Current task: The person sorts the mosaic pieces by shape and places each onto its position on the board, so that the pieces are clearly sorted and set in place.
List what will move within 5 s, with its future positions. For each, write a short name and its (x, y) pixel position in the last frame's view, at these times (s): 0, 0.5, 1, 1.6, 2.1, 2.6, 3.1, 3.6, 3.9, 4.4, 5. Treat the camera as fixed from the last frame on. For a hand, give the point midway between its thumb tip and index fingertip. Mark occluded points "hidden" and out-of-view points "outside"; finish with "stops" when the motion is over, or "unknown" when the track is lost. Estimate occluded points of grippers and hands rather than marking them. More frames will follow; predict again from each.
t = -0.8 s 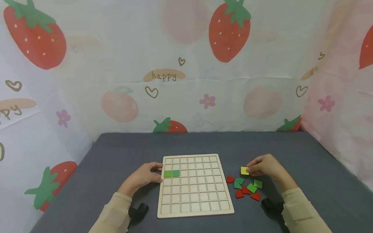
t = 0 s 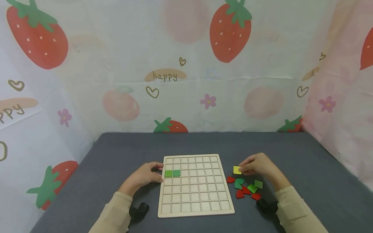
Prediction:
yellow square tile: (237, 170) (229, 168) (221, 168) (212, 168) (206, 168) (199, 168) (194, 170) (189, 172) (187, 172) stops
right hand: (233, 165) (224, 164) (217, 163) (209, 161) (203, 162) (197, 162) (192, 164) (189, 165) (186, 166) stops

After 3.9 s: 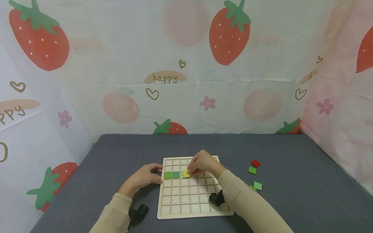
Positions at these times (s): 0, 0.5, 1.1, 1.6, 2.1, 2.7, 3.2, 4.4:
right hand: (186, 167) (184, 168) (184, 168) (184, 169) (188, 166) (199, 164) (207, 163) (226, 165)

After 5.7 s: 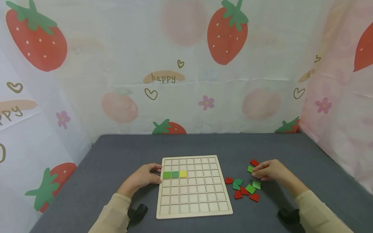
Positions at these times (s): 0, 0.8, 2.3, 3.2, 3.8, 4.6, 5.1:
light green square tile: (256, 185) (256, 185) (256, 181) (239, 174) (227, 172) (216, 171) (210, 171)
right hand: (246, 169) (251, 178) (249, 174) (233, 169) (223, 167) (213, 165) (207, 165)

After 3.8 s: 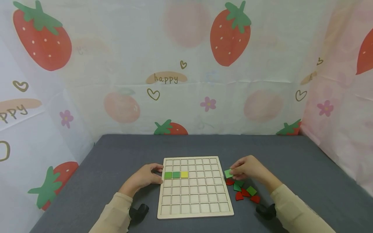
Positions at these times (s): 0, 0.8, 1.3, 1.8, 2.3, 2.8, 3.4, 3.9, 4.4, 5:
light green square tile: (228, 173) (217, 172) (211, 171) (207, 171) (201, 172) (197, 172) (194, 173) stops
right hand: (224, 168) (214, 166) (208, 165) (204, 166) (199, 166) (195, 166) (192, 167) stops

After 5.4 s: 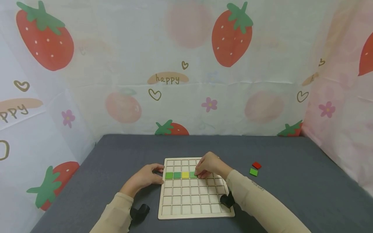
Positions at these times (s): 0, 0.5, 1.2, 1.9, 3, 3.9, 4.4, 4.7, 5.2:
right hand: (192, 168) (200, 163) (212, 159) (226, 156) (242, 154) (249, 156) (250, 158) (250, 160) (249, 162)

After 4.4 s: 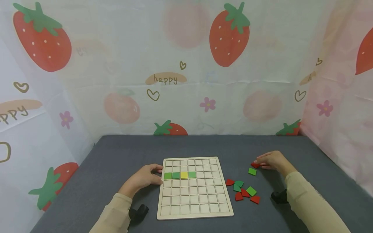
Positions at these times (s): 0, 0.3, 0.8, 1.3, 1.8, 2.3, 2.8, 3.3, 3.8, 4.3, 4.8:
red square tile: (255, 165) (255, 164) (255, 164) (254, 166) (247, 164) (238, 163) (228, 163) (219, 164) (209, 165) (204, 168) (201, 171)
right hand: (249, 158) (248, 160) (247, 162) (248, 160) (242, 159) (233, 158) (224, 157) (215, 158) (207, 159) (201, 161) (199, 164)

